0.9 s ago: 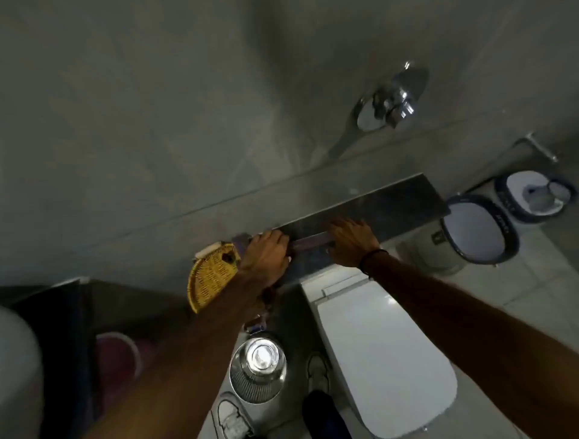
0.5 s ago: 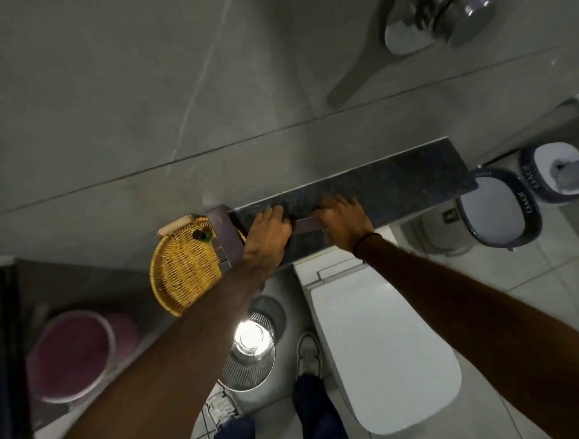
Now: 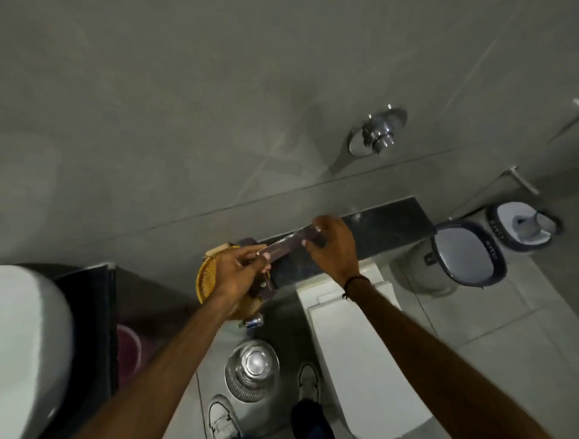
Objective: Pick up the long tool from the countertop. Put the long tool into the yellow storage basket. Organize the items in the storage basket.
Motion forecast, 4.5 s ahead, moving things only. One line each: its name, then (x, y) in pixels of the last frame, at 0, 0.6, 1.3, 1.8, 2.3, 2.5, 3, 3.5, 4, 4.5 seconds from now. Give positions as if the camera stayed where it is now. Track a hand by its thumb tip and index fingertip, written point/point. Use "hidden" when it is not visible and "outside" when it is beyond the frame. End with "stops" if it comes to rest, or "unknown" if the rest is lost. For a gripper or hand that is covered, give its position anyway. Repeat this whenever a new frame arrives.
long brown cardboard box: (289, 244) (262, 192) (245, 153) (279, 210) (266, 304) (270, 322) (249, 362) stops
white toothbrush: hidden hidden (157, 253) (160, 260) (176, 268) (178, 273) (194, 289) (221, 286) (222, 274) (226, 282)
small blue and white toothpaste tube: hidden hidden (153, 271) (137, 288) (150, 292) (151, 299) (167, 295) (188, 314) (215, 290) (214, 290)
left hand: (267, 257)/(265, 248) (173, 269)/(176, 241) (142, 257)/(158, 264) (111, 278)/(118, 299) (121, 278)/(134, 299) (124, 282)/(136, 302) (148, 265)/(160, 288) (183, 283)/(182, 304) (213, 282)/(206, 277) (211, 282)/(210, 274)
right hand: (303, 242)/(313, 227) (201, 216)/(208, 225) (123, 215)/(130, 221) (225, 247)/(242, 233) (236, 354)/(238, 328) (232, 364)/(239, 335) (205, 297)/(211, 274) (238, 297)/(247, 293) (237, 281)/(237, 287) (233, 284)/(237, 280)

